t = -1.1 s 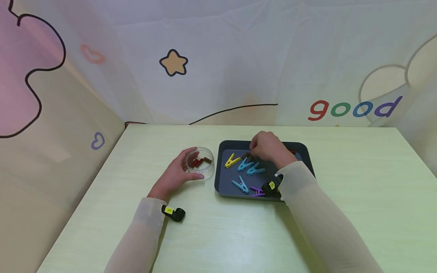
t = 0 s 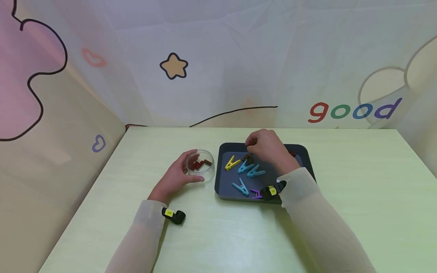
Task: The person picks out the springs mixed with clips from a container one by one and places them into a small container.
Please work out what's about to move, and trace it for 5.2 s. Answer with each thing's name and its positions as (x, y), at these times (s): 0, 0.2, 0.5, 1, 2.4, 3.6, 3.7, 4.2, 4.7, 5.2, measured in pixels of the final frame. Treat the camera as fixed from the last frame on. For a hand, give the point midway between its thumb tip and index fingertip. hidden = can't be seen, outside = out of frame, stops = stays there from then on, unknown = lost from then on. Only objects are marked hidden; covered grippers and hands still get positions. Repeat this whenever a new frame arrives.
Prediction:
tiny dark spring: hidden hidden hidden (242, 143) (235, 143) (225, 146) (224, 146) (221, 148) (219, 150) (215, 152)
right hand: (248, 146) (247, 145) (246, 144) (243, 144) (236, 143) (227, 146) (227, 147) (224, 149) (222, 150) (218, 152)

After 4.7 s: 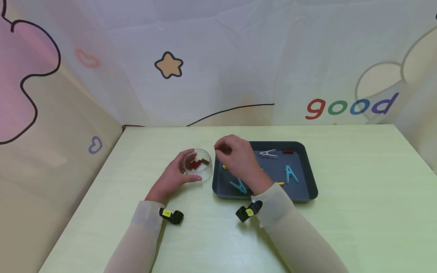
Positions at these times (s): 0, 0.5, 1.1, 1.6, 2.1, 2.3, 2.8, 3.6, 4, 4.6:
tiny dark spring: (216, 149) (212, 151) (208, 156) (204, 159) (203, 160) (203, 161) (202, 161) (200, 166) (199, 171) hidden
right hand: (218, 149) (215, 151) (211, 154) (209, 157) (208, 158) stops

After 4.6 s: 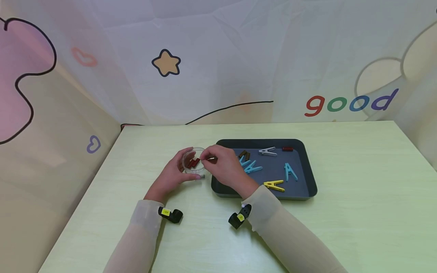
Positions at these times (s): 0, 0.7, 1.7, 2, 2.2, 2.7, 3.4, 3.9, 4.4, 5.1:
right hand: (205, 159) (206, 157) (209, 154) (209, 153) (211, 152) (211, 152) (214, 153) (216, 152) (219, 150) (221, 149)

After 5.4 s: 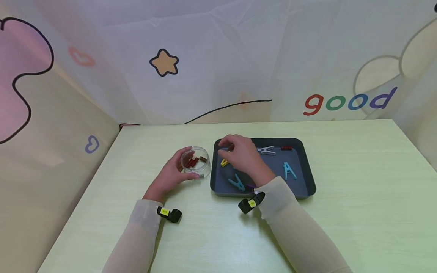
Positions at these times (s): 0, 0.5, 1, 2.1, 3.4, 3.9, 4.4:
right hand: (221, 147) (224, 146) (228, 145) (237, 143) (243, 144) (245, 147) (245, 151)

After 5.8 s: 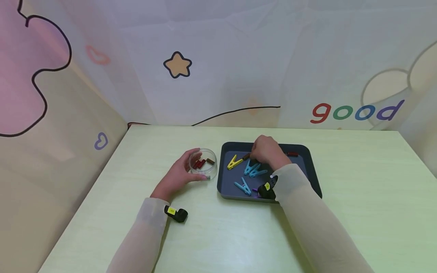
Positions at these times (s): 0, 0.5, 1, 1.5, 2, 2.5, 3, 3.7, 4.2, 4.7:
brown coil spring: (247, 157) (249, 152) (246, 150) (243, 147) (241, 148) (238, 145) (235, 144) (226, 146) (222, 147) (217, 151)
right hand: (251, 156) (249, 151) (247, 149) (243, 148) (241, 148) (237, 146) (234, 145) (226, 147) (223, 147) (218, 150)

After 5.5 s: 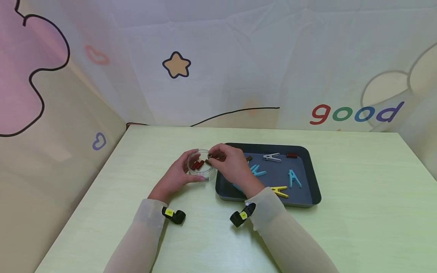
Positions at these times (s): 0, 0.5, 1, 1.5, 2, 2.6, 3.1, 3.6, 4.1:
right hand: (212, 155) (212, 156) (212, 156) (212, 156) (215, 153) (219, 150) (226, 148) (234, 149) (240, 149)

